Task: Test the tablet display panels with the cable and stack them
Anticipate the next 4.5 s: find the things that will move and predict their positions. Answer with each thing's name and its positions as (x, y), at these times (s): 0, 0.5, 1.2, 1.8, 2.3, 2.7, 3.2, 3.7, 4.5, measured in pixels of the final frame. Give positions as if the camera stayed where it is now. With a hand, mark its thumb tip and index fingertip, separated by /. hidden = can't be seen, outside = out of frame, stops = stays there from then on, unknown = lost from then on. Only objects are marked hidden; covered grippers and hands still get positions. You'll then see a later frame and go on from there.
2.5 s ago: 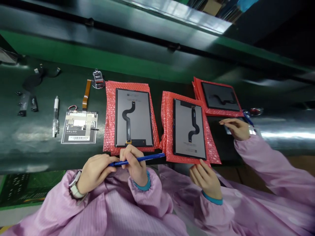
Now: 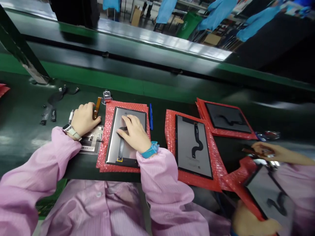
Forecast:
orange flex test cable: (97, 108) (85, 108) (99, 107) (109, 123) (111, 127) (111, 131) stops
left hand: (98, 116)/(94, 106) (100, 105)/(93, 102) (98, 109)/(102, 117) (109, 122)/(109, 126) (112, 126)/(110, 132) (112, 130)/(109, 134) (112, 130)/(109, 135) (113, 130)/(109, 135) (115, 131)/(111, 134)
right hand: (119, 130)/(121, 117) (118, 139)/(120, 121) (121, 134)/(121, 119) (123, 129)/(137, 109) (120, 129)/(117, 137) (117, 134)/(118, 138) (117, 133)/(119, 137) (116, 133)/(118, 137) (114, 135)/(116, 138)

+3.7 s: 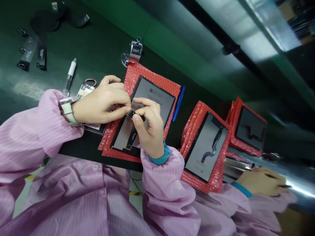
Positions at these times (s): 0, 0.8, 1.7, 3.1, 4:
tablet display panel with black flex cable: (143, 118) (143, 118) (142, 120) (153, 118) (116, 83)
orange flex test cable: (125, 108) (122, 108) (119, 91) (119, 91) hidden
left hand: (131, 110)/(122, 114) (134, 112)/(124, 113) (97, 130)/(109, 119) (118, 96)/(117, 110) unknown
right hand: (134, 115)/(134, 121) (131, 117)/(130, 121) (172, 108)/(164, 99) (159, 206)/(180, 158) (137, 141)/(150, 110)

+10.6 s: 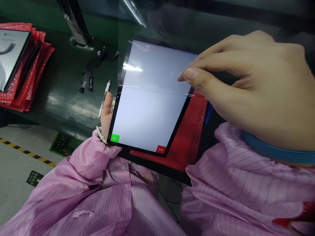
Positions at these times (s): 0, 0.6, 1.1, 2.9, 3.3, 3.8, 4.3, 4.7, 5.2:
tablet display panel with black flex cable: (152, 98) (147, 97) hidden (158, 114) (172, 120) (180, 121) (183, 122) (190, 118) (161, 118)
clear protective film: (153, 56) (126, 63) hidden hidden hidden hidden hidden hidden hidden
right hand: (185, 72)/(179, 84) (179, 88)/(176, 99) (128, 122)/(137, 57) (195, 39)/(188, 31) (202, 63)/(205, 45) (207, 65)/(211, 47) (217, 70)/(218, 55) (252, 78)/(257, 46) (198, 98)/(195, 86)

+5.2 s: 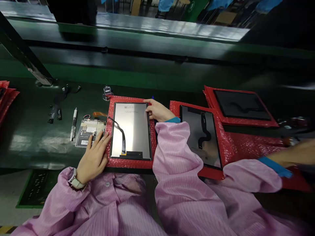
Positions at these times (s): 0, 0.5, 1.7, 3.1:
orange flex test cable: (99, 114) hidden (111, 125) (97, 108)
left hand: (105, 152)/(112, 136) (107, 116)/(110, 111) (109, 123)/(107, 128) (122, 138)/(124, 125)
right hand: (146, 110)/(142, 103) (112, 117)/(110, 117) (110, 125)/(114, 128) (150, 97)/(153, 102)

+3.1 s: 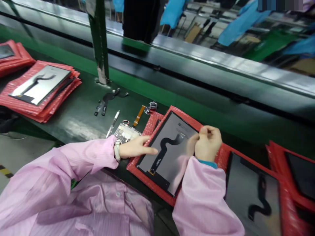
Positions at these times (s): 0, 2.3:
tablet display panel with black flex cable: (168, 152) (105, 89)
red bubble wrap sleeve: (167, 153) (104, 94)
left hand: (161, 155)/(161, 141) (171, 188)/(159, 184)
right hand: (203, 125)/(202, 130) (179, 125)/(178, 125)

